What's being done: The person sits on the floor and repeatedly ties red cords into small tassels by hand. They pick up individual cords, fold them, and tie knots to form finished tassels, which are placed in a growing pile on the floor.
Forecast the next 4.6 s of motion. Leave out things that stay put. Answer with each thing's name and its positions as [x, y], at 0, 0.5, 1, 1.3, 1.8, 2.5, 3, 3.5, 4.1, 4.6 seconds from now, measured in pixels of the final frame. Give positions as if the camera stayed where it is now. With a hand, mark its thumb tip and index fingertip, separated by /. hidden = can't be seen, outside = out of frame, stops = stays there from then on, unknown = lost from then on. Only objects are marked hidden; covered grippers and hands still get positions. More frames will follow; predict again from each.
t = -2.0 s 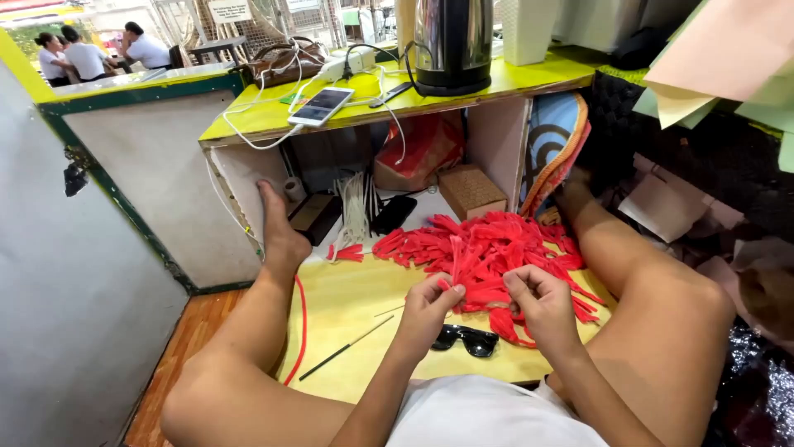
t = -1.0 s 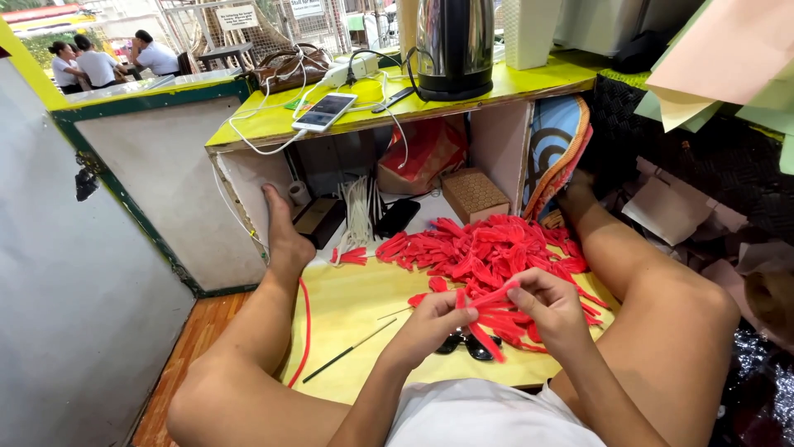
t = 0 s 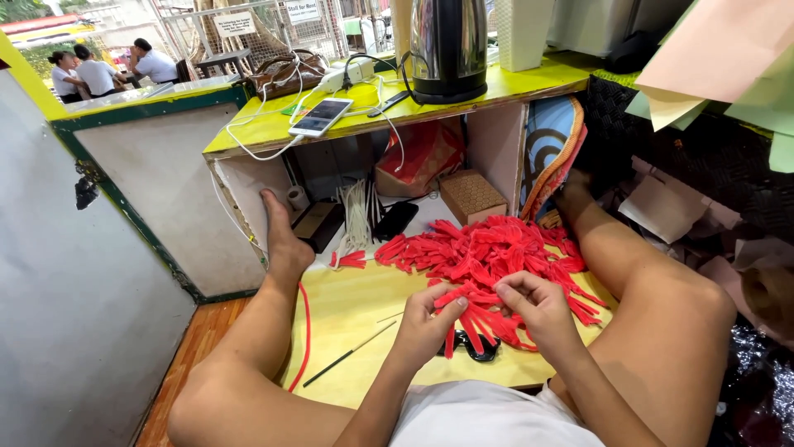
bunch of red fuzzy cords: [475, 310] [455, 305] [459, 304] [452, 293] [459, 293] [446, 277] [472, 290] [456, 277] [441, 271] [402, 260]
left hand: [471, 299]/[474, 305] [447, 287]/[453, 294] [455, 285]/[461, 293] [438, 276]/[446, 280] [445, 280]/[454, 286] [433, 272]/[437, 273] [481, 308]/[487, 300] [459, 288]/[462, 299] [449, 285]/[453, 289] [416, 275]/[418, 281]
right hand: [502, 287]/[495, 286] [497, 304]/[479, 299] [478, 315]/[478, 321] [484, 303]/[482, 316] [478, 313]/[493, 325] [490, 297]/[479, 310] [492, 295]/[491, 299] [470, 318]/[472, 311] [472, 320]/[480, 325] [492, 313]/[495, 321]

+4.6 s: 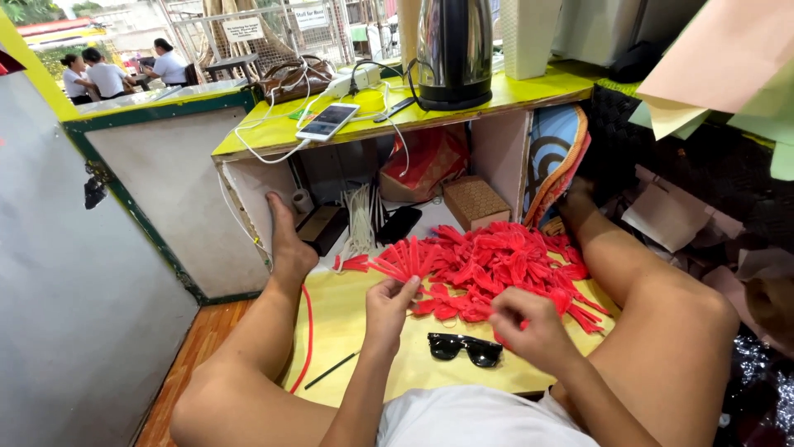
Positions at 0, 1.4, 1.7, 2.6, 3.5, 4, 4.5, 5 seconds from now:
bunch of red fuzzy cords: [404, 263] [485, 289] [485, 291] [486, 299] [503, 295] [520, 288] [521, 283] [500, 307]
left hand: [418, 278]/[420, 285] [475, 307]/[478, 304] [466, 304]/[471, 301] [423, 279]/[427, 277] [424, 293]/[422, 298] [421, 316]/[429, 314] [442, 294]/[451, 300] [426, 292]/[435, 286]
right hand: [493, 317]/[496, 325] [497, 298]/[496, 304] [486, 304]/[488, 327] [481, 310]/[480, 337] [498, 304]/[499, 326] [509, 293]/[507, 312] [514, 291]/[513, 306] [487, 320]/[500, 333]

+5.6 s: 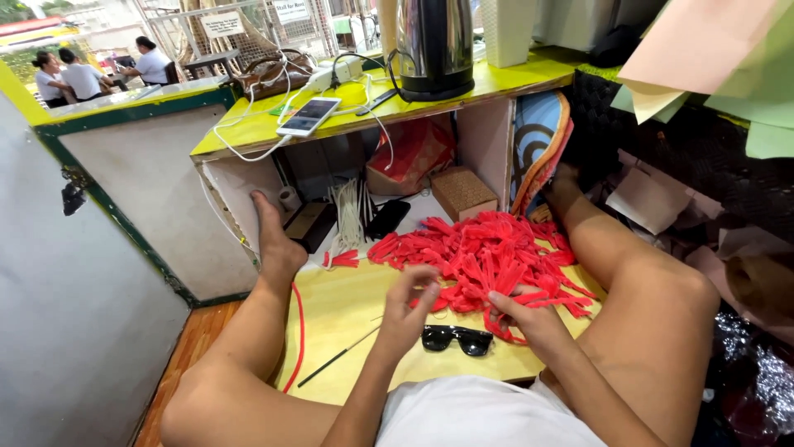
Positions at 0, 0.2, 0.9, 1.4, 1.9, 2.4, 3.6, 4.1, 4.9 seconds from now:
bunch of red fuzzy cords: [501, 283] [492, 297] [473, 309] [474, 320] [471, 319] [475, 338] [474, 337] [457, 306] [457, 305]
left hand: [437, 285]/[439, 271] [478, 314]/[501, 302] [468, 304]/[487, 295] [478, 334]/[489, 314] [478, 334]/[489, 315] [493, 369]/[512, 358] [490, 366]/[509, 358] [448, 287]/[470, 275] [441, 285]/[469, 267]
right hand: [491, 295]/[491, 304] [478, 314]/[489, 317] [469, 322]/[475, 332] [525, 275]/[505, 279] [494, 299]/[490, 298] [475, 316]/[471, 311] [475, 303]/[478, 319] [466, 317]/[468, 322] [464, 320]/[473, 331]

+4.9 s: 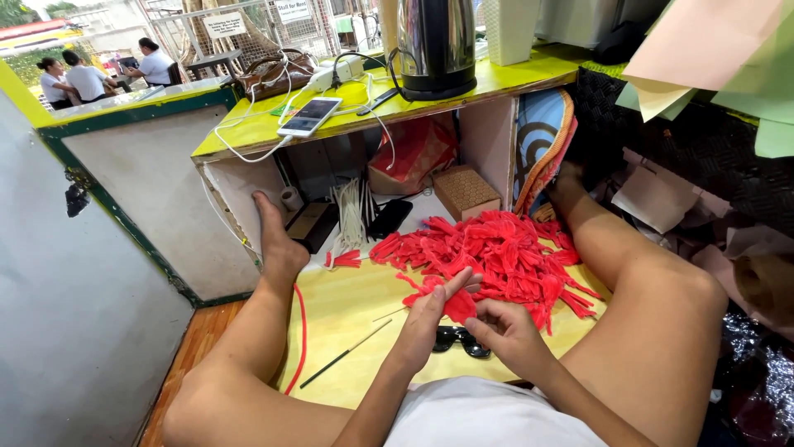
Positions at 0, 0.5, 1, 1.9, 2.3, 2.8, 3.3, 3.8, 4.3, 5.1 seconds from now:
bunch of red fuzzy cords: [459, 305] [470, 314] [482, 320] [480, 304] [478, 304] [462, 293] [447, 294] [428, 292] [413, 291] [435, 273]
left hand: [443, 286]/[471, 267] [458, 300]/[487, 286] [483, 326]/[496, 304] [461, 294]/[462, 301] [454, 293]/[452, 304] [435, 283]/[438, 284] [422, 274]/[427, 280] [410, 272]/[414, 279] [390, 269]/[395, 277] [413, 270]/[412, 273]
right hand: [467, 321]/[476, 332] [468, 328]/[493, 338] [500, 293]/[495, 287] [521, 257]/[521, 269] [519, 253]/[516, 274] [503, 271]/[497, 280] [486, 295]/[487, 300] [493, 286]/[495, 293] [466, 296]/[472, 304] [447, 330]/[438, 334]

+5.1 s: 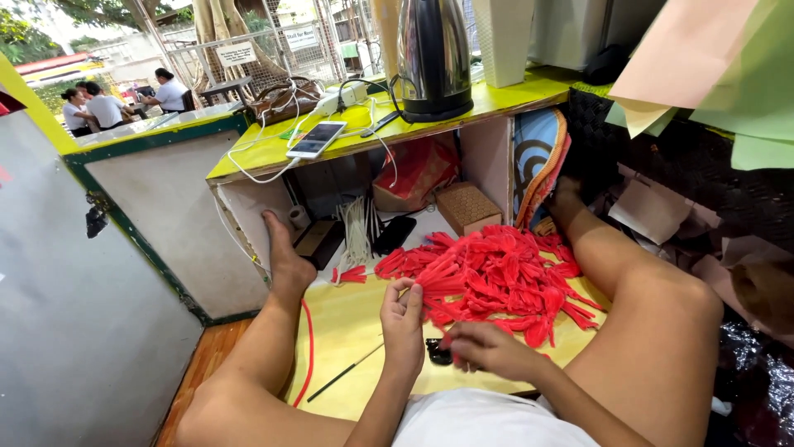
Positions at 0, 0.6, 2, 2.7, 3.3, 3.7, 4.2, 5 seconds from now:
bunch of red fuzzy cords: [439, 288] [448, 284] [475, 316] [474, 332] [477, 360] [481, 368] [474, 341] [478, 306]
left hand: [417, 285]/[417, 288] [444, 300]/[446, 304] [476, 324]/[486, 305] [493, 356]/[503, 341] [455, 311]/[512, 373] [464, 315]/[515, 388] [452, 308]/[503, 314] [467, 314]/[470, 268]
right hand: [452, 344]/[443, 349] [517, 280]/[525, 302] [494, 304]/[495, 300] [488, 320]/[490, 317] [478, 330]/[465, 322] [480, 337]/[477, 340] [489, 298]/[475, 314] [500, 301]/[491, 303]

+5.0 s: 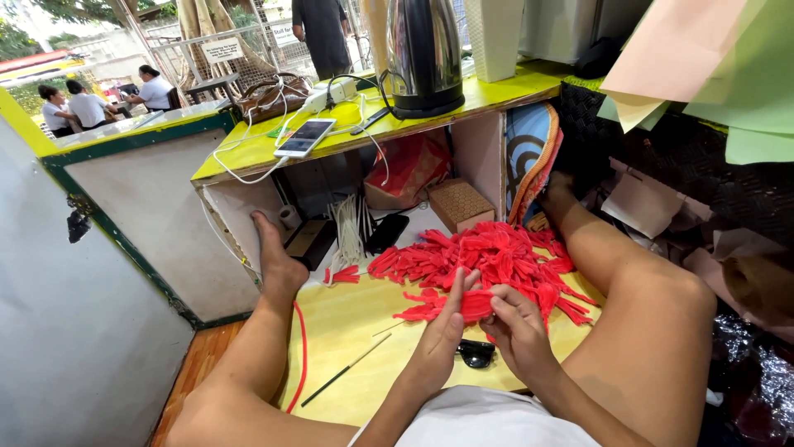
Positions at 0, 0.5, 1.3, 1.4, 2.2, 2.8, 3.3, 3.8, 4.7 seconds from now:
bunch of red fuzzy cords: [471, 305] [457, 310] [456, 311] [456, 311] [457, 312] [461, 312] [466, 313] [469, 340] [475, 371]
left hand: [460, 315]/[462, 267] [456, 304]/[463, 293] [463, 309]/[467, 293] [446, 299]/[460, 288] [433, 296]/[467, 287] [461, 312]/[465, 281] [464, 316]/[478, 298] [486, 349]/[493, 349] [467, 338]/[502, 391]
right hand: [493, 299]/[484, 301] [467, 322]/[471, 320] [469, 322]/[476, 329] [468, 327]/[472, 324] [473, 320]/[478, 336] [477, 319]/[481, 342] [477, 320]/[479, 339] [486, 315]/[478, 316] [474, 334]/[472, 343]

